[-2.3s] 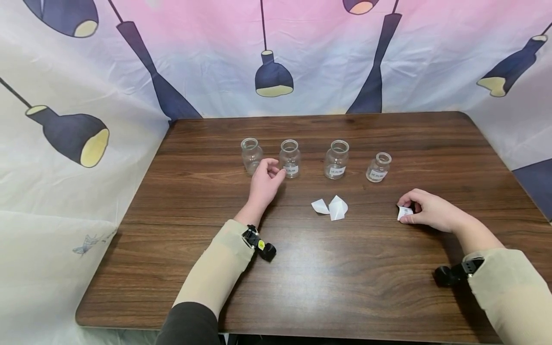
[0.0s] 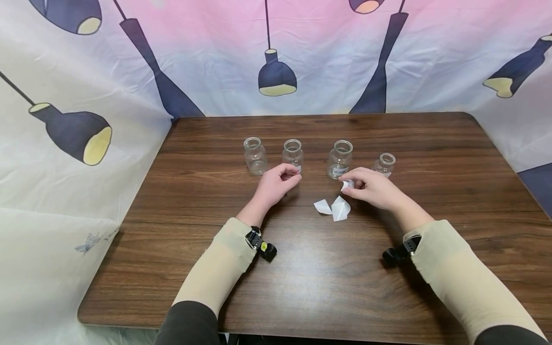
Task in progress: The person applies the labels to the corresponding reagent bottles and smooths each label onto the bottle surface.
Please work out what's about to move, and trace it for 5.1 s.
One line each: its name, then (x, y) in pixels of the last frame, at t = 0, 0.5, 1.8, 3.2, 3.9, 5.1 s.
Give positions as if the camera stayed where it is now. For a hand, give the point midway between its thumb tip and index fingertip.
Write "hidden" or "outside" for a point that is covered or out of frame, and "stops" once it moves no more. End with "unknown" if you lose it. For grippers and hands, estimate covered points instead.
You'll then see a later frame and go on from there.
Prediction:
white printed label: (348, 185) (334, 185) (311, 188) (309, 187) (309, 187) (312, 191)
left hand: (292, 174) (297, 178) (298, 184) (300, 183) (301, 181) (304, 181)
right hand: (336, 186) (322, 184) (301, 185) (311, 191) (310, 188) (309, 185)

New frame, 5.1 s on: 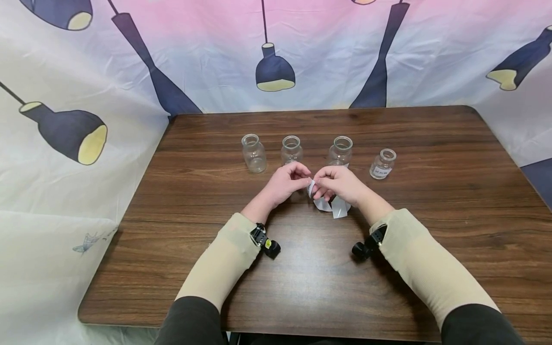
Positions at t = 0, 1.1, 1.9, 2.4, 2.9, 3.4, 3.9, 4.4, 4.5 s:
white printed label: (311, 188) (313, 180) (310, 176) (305, 175) (303, 175) (300, 175) stops
white label backing paper: hidden hidden (315, 177) (317, 177) (322, 180) (324, 185) (320, 191) stops
left hand: (303, 178) (304, 179) (295, 177) (291, 176) (287, 176) (284, 175) stops
right hand: (308, 182) (308, 180) (315, 180) (319, 180) (324, 181) (326, 187) (326, 181) (301, 174) (298, 174)

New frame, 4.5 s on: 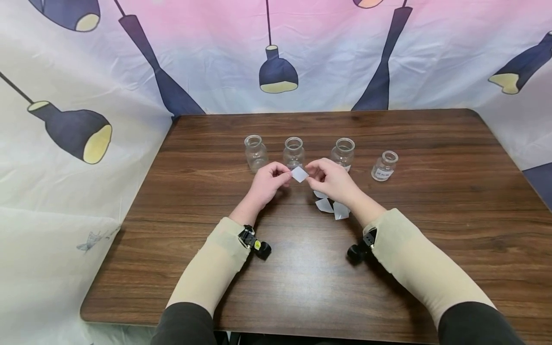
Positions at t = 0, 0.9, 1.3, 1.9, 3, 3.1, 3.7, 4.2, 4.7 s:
white printed label: (299, 173) (293, 171) (293, 173) (285, 171) (268, 171) (266, 170) (258, 169) stops
left hand: (284, 175) (284, 175) (283, 174) (276, 170) (254, 167) (252, 167) (244, 166) stops
right hand: (300, 175) (287, 173) (286, 173) (279, 171) (270, 171) (268, 171) (260, 169) stops

